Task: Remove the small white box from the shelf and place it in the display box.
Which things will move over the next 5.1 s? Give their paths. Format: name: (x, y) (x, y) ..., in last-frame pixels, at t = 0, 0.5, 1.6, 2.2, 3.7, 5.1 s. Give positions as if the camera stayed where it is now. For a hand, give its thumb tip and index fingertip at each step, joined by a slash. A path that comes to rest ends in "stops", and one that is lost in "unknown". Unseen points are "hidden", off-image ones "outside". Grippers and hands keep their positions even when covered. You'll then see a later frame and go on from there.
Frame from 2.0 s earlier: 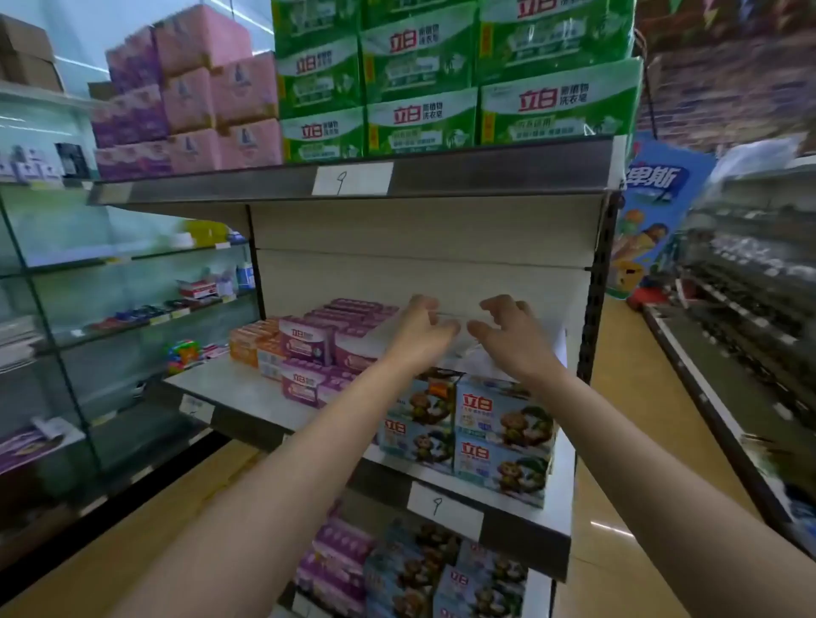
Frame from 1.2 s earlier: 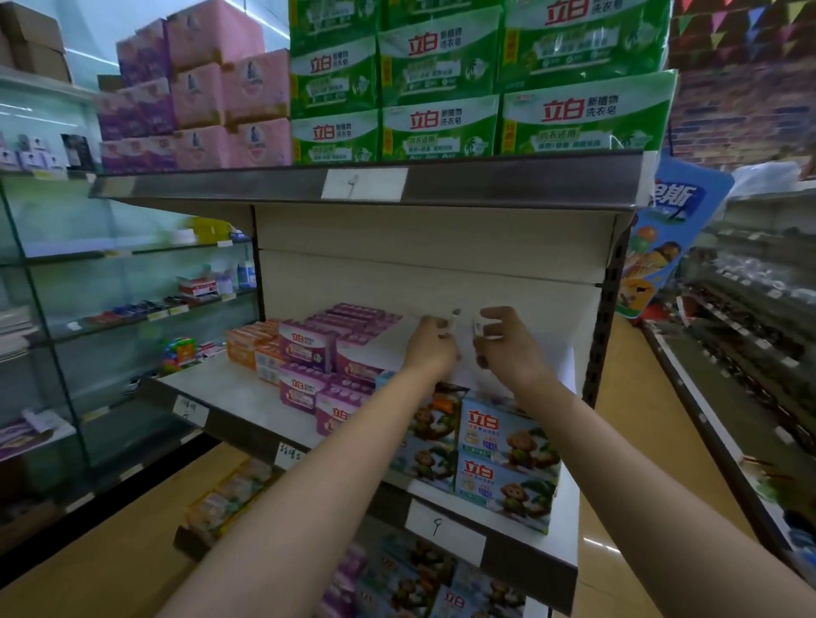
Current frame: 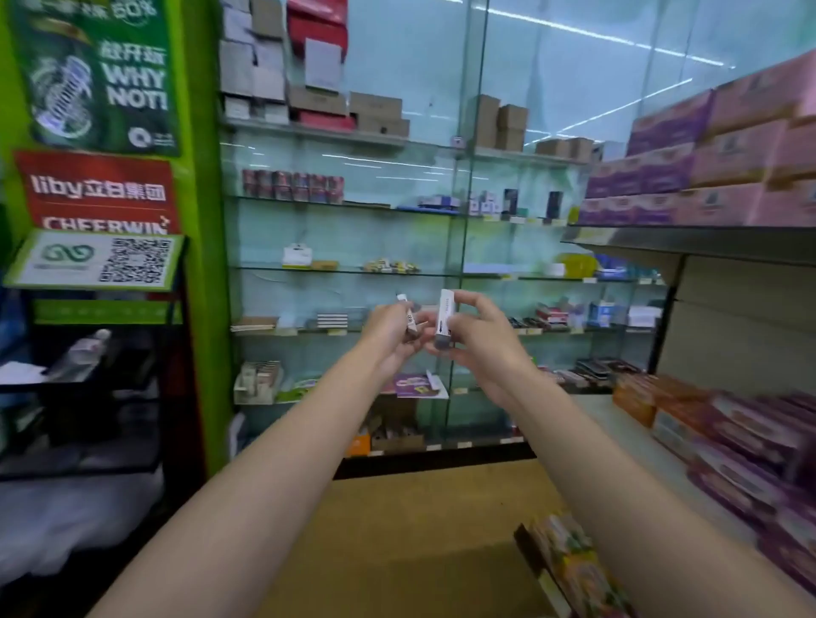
white-sleeved eraser with gray tip: (408, 315) (289, 288) (289, 253) (281, 253) (282, 238) (315, 247)
white-sleeved eraser with gray tip: (444, 317) (316, 287) (307, 248) (292, 243) (297, 244) (329, 248)
left hand: (410, 310)/(422, 309) (290, 278)/(294, 280) (288, 248)/(297, 248) (278, 244)/(284, 244) (284, 238)/(285, 239) (316, 247)/(318, 245)
right hand: (449, 323)/(440, 297) (311, 295)/(314, 273) (307, 253)/(299, 247) (293, 246)/(287, 241) (292, 248)/(296, 243) (328, 250)/(327, 247)

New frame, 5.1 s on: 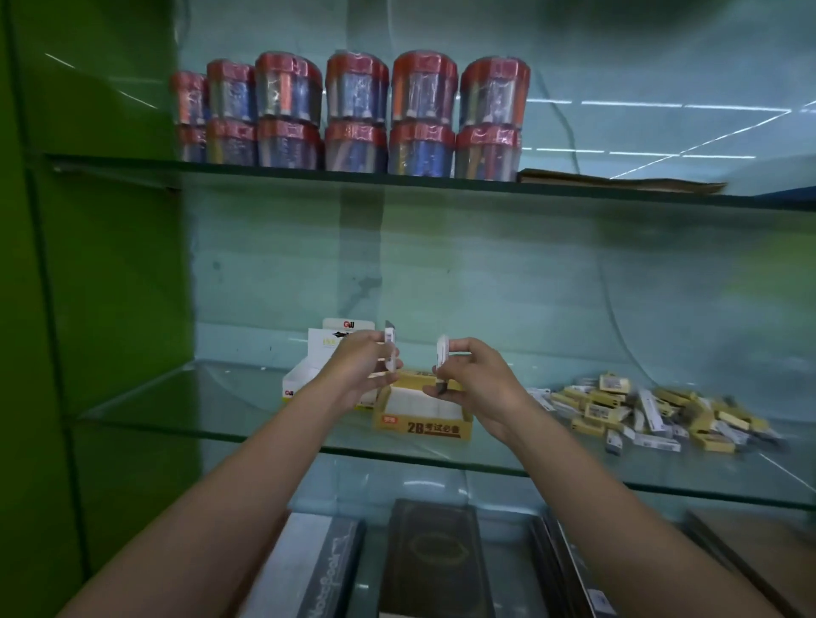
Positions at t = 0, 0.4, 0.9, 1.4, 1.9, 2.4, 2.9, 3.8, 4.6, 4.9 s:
white-sleeved eraser with gray tip: (390, 347) (343, 321) (317, 317) (329, 352) (326, 386) stops
white-sleeved eraser with gray tip: (442, 361) (378, 326) (336, 323) (354, 357) (353, 384) (360, 387) (352, 381) (327, 375) stops
left hand: (393, 348)/(400, 342) (348, 320)/(350, 320) (321, 316)/(323, 313) (336, 354)/(334, 348) (326, 375)/(336, 370) (313, 353)/(325, 350) (294, 347)/(315, 347) stops
right hand: (437, 374)/(435, 354) (374, 337)/(375, 320) (331, 331)/(337, 314) (349, 356)/(353, 340) (354, 386)/(354, 373) (380, 366)/(360, 366) (361, 376)/(350, 366) (349, 368)/(344, 373) (348, 365)/(336, 370) (356, 367)/(350, 371)

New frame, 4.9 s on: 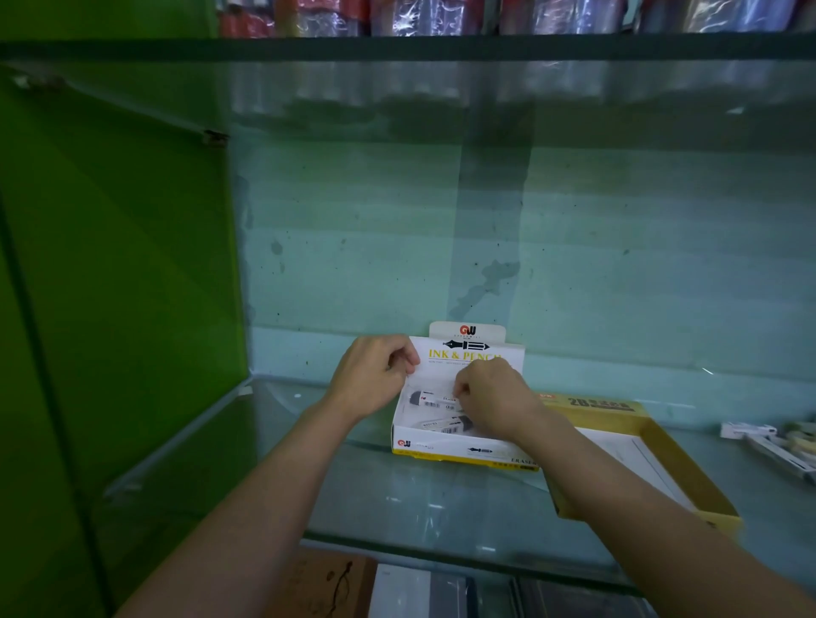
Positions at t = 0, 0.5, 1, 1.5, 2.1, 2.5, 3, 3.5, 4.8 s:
white-sleeved eraser with gray tip: (442, 424) (442, 424) (451, 396) (426, 406) (432, 407) (435, 411) (425, 409) (430, 409) (434, 411)
left hand: (391, 363)/(415, 367) (395, 363)/(418, 368) (394, 366)/(418, 368) (391, 361)/(415, 367) (392, 363)/(415, 367) (394, 364)/(416, 367) (398, 364)/(418, 370) (398, 365)/(420, 370) (799, 418)/outside
right hand: (475, 390)/(461, 392) (462, 389)/(444, 393) (456, 405)/(447, 377) (449, 396)/(441, 397) (465, 403)/(443, 395) (481, 394)/(461, 401) (443, 402)/(448, 401) (456, 391)/(459, 393) outside

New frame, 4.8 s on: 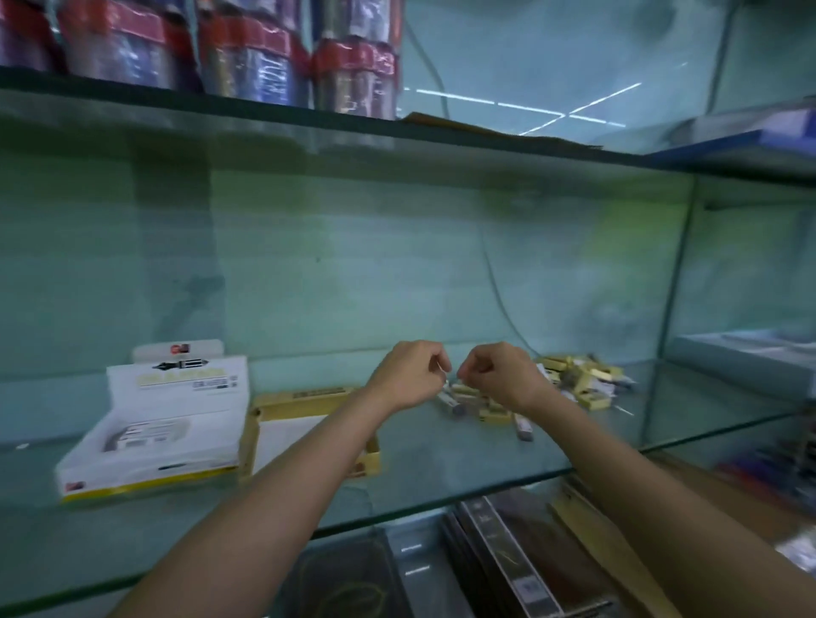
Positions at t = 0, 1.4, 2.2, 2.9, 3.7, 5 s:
white-sleeved eraser with gray tip: (449, 400) (357, 371) (164, 440) (149, 451) (143, 427) (145, 442)
white-sleeved eraser with gray tip: hidden (403, 366) (202, 405) (201, 440) hidden (182, 397)
left hand: (436, 371)/(451, 371) (350, 376)/(353, 368) (138, 446)/(155, 445) (110, 384)/(136, 378) (98, 383)/(123, 366) (95, 378)/(112, 371)
right hand: (467, 371)/(459, 372) (408, 355)/(405, 365) (219, 402)/(219, 401) (208, 394)/(204, 395) (154, 425)/(132, 421) (180, 393)/(158, 374)

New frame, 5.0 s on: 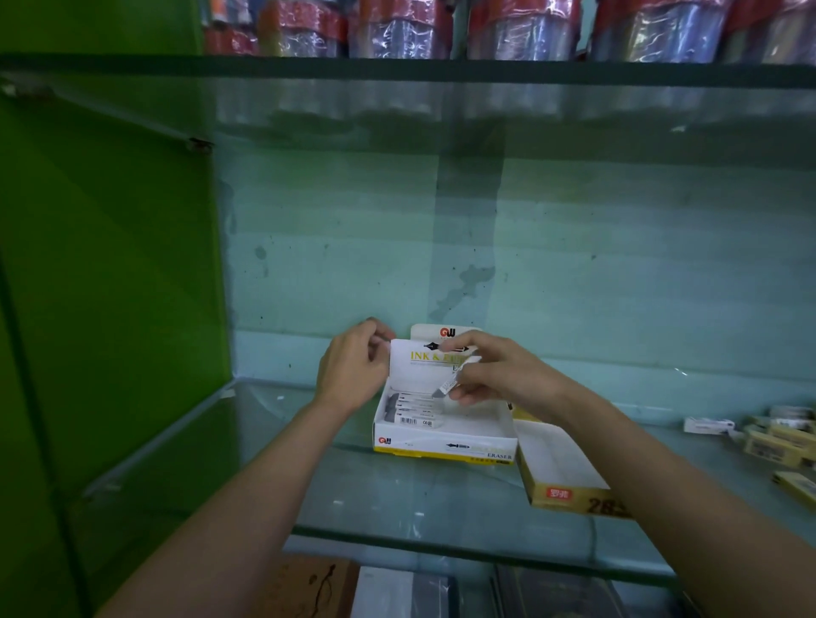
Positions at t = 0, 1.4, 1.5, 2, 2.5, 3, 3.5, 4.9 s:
white-sleeved eraser with gray tip: (455, 380) (416, 419) (420, 419) (416, 419) stops
white-sleeved eraser with gray tip: (708, 426) (708, 426) (708, 426) (708, 426) (708, 426) (713, 425) (718, 424) (413, 376)
white-sleeved eraser with gray tip: outside outside outside outside outside outside outside (454, 396)
left hand: (380, 346)/(392, 343) (373, 348)/(391, 344) (374, 343)/(389, 337) (516, 355)/(528, 352) (720, 408)/(730, 403) (721, 431)/(716, 415) (722, 414)/(711, 397) (411, 383)/(416, 373)
right hand: (456, 376)/(438, 354) (412, 414)/(437, 417) (438, 396)/(445, 406) (552, 384)/(544, 391) (790, 427)/(766, 433) outside outside (469, 395)/(456, 385)

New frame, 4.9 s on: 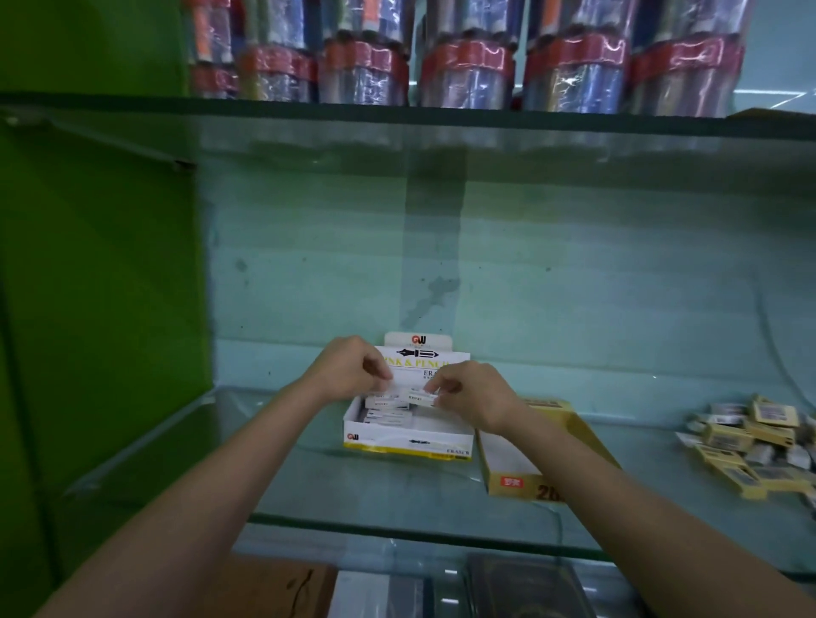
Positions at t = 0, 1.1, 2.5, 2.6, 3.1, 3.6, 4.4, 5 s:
white-sleeved eraser with gray tip: (386, 381) (370, 364) (394, 386) (395, 386) (408, 379) (432, 413) (436, 416) (439, 418)
left hand: (383, 387)/(389, 378) (383, 369)/(388, 365) (390, 382)/(393, 378) (391, 383)/(394, 378) (397, 373)/(398, 369) (377, 369)/(386, 372) (509, 379)/(513, 379) (741, 420)/(749, 420)
right hand: (436, 397)/(425, 388) (414, 376)/(419, 368) (445, 391)/(439, 386) (444, 391)/(438, 385) (406, 379)/(415, 388) (439, 403)/(431, 402) (521, 384)/(514, 376) (802, 422)/(779, 421)

